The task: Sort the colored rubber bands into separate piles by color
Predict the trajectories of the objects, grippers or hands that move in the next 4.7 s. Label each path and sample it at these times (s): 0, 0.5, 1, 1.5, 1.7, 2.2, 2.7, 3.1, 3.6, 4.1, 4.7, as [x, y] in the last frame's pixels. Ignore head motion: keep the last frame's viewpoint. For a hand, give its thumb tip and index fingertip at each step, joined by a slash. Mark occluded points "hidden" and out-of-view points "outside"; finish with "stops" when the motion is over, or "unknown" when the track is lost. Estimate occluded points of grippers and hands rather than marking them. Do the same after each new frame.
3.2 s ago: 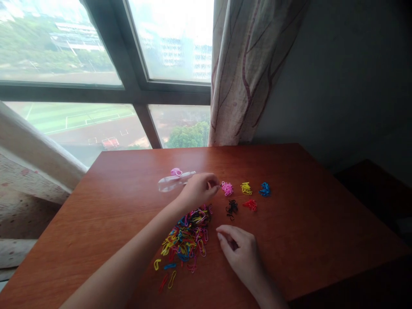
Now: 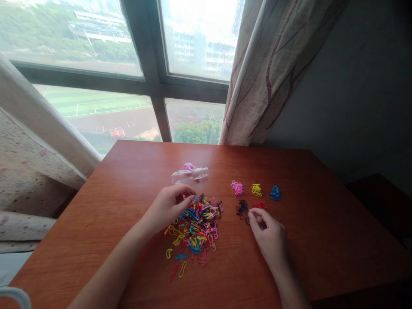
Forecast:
pink rubber band: hidden [215, 233] [216, 233] [218, 232] [220, 232] [243, 191] [240, 186] hidden hidden hidden hidden
left hand: [194, 198]/[195, 199] [194, 197]/[194, 199] [194, 197]/[195, 200] [194, 198]/[195, 200] [194, 199]/[195, 200] [194, 198]/[196, 201] [193, 198]/[194, 200] [192, 197]/[193, 199] [191, 200]/[193, 200] [185, 197]/[187, 198] [189, 194]/[188, 196]
right hand: [251, 214]/[249, 215] [249, 216]/[246, 215] [219, 237]/[219, 240] [225, 236]/[221, 240] [228, 236]/[223, 240] [248, 194]/[246, 197] [245, 185]/[243, 186] [232, 217]/[228, 218] [224, 228]/[220, 230] stops

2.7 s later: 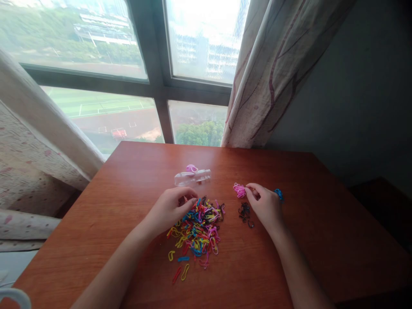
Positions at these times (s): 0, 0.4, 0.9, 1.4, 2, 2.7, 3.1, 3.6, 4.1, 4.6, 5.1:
black rubber band: hidden hidden hidden [192, 192] [196, 193] [246, 205] hidden hidden hidden hidden hidden
blue rubber band: [183, 258] [183, 258] [183, 258] [183, 258] [183, 258] [183, 258] [183, 258] [183, 258] [183, 258] [181, 255] [203, 248]
yellow rubber band: [185, 272] [185, 272] [185, 272] [185, 272] [185, 272] [185, 272] [185, 272] [185, 272] [188, 263] [183, 257] hidden
left hand: [196, 200]/[197, 202] [194, 199]/[195, 201] [194, 202]/[196, 202] [188, 198]/[190, 199] [192, 195]/[190, 197] [241, 208]/[243, 209] [224, 201]/[227, 203] [196, 195]/[197, 196] stops
right hand: [248, 188]/[246, 189] [235, 219]/[230, 220] [227, 230]/[223, 233] [227, 230]/[222, 234] [228, 230]/[222, 233] [229, 232]/[222, 233] [229, 233]/[221, 235] [215, 251]/[211, 255] [195, 259]/[190, 265] [192, 260]/[188, 266] [212, 252]/[206, 257]

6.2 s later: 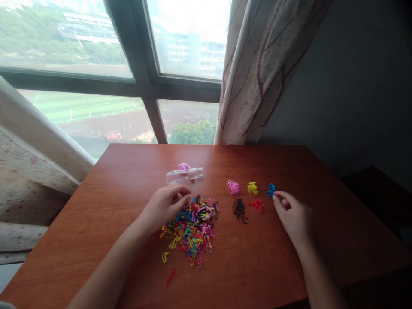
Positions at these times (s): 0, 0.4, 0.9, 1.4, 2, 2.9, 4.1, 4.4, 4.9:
pink rubber band: hidden hidden hidden hidden [185, 200] [232, 181] hidden hidden hidden
left hand: [188, 198]/[190, 198] [175, 205]/[178, 205] [173, 206]/[177, 206] [176, 206]/[178, 210] [180, 204]/[180, 208] [229, 184]/[234, 182] [180, 192]/[181, 190] [181, 192]/[181, 190] [184, 195]/[185, 194]
right hand: [275, 196]/[274, 195] [242, 222]/[237, 220] [230, 229]/[224, 229] [230, 229]/[224, 229] [230, 229]/[224, 229] [229, 228]/[223, 228] [212, 217]/[207, 217] [207, 207]/[203, 203] [209, 209]/[203, 210]

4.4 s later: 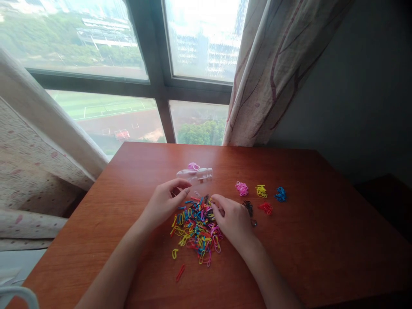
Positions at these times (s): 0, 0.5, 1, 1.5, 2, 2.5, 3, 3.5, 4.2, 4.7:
black rubber band: [209, 201] [210, 203] [246, 212] [251, 216] [249, 215] hidden hidden hidden hidden hidden
black rubber band: hidden hidden hidden hidden hidden hidden [207, 197] [208, 198] [205, 194] [249, 205]
left hand: [191, 190]/[191, 189] [195, 193]/[195, 192] [196, 194]/[197, 193] [195, 195]/[195, 194] [196, 197]/[197, 195] [201, 203]/[204, 200] [205, 193]/[209, 197] [206, 195]/[208, 200] [203, 192]/[205, 196] [244, 206]/[247, 205]
right hand: [216, 207]/[212, 202] [218, 208]/[212, 209] [251, 220]/[246, 218] [257, 220]/[254, 217] [249, 228]/[244, 227] [233, 236]/[226, 236] stops

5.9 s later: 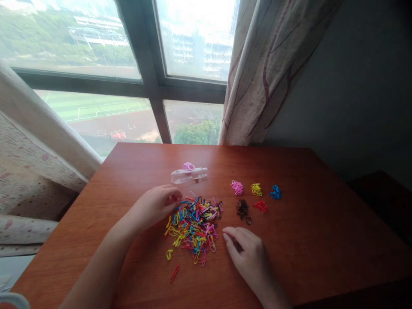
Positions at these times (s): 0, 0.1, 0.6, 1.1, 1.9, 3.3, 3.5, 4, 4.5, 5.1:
blue rubber band: [184, 202] [184, 202] [187, 200] [223, 203] [245, 215] hidden hidden hidden hidden hidden
left hand: [177, 203]/[180, 204] [179, 203]/[181, 205] [183, 200]/[184, 203] [216, 203]/[218, 206] [222, 215]/[226, 215] [171, 217]/[175, 217] [173, 220]/[179, 219] [188, 214]/[192, 212] [199, 222]/[205, 220] [196, 214]/[200, 215]
right hand: [228, 234]/[222, 235] [228, 235]/[222, 235] [228, 234]/[222, 235] [229, 234]/[222, 234] [253, 219]/[249, 218] [260, 209]/[257, 206] [241, 222]/[236, 220] [237, 224]/[232, 223] stops

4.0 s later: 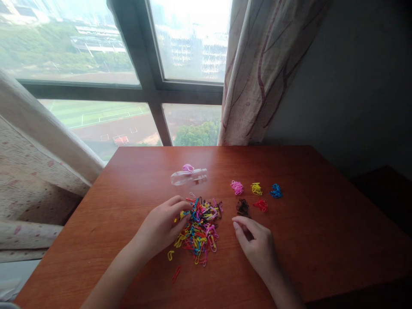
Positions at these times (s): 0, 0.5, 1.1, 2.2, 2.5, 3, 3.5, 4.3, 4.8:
black rubber band: hidden hidden [200, 213] [242, 202] hidden hidden hidden hidden hidden
left hand: [188, 215]/[192, 214] [200, 223]/[206, 221] [196, 215]/[200, 216] [236, 202]/[240, 202] [209, 203]/[210, 205] [192, 200]/[192, 202] stops
right hand: [237, 224]/[232, 223] [238, 223]/[233, 223] [238, 223]/[233, 223] [233, 236]/[225, 234] [232, 236]/[225, 235] [221, 226]/[215, 224] [219, 226]/[213, 225] [223, 241]/[218, 240] [220, 245]/[215, 246]

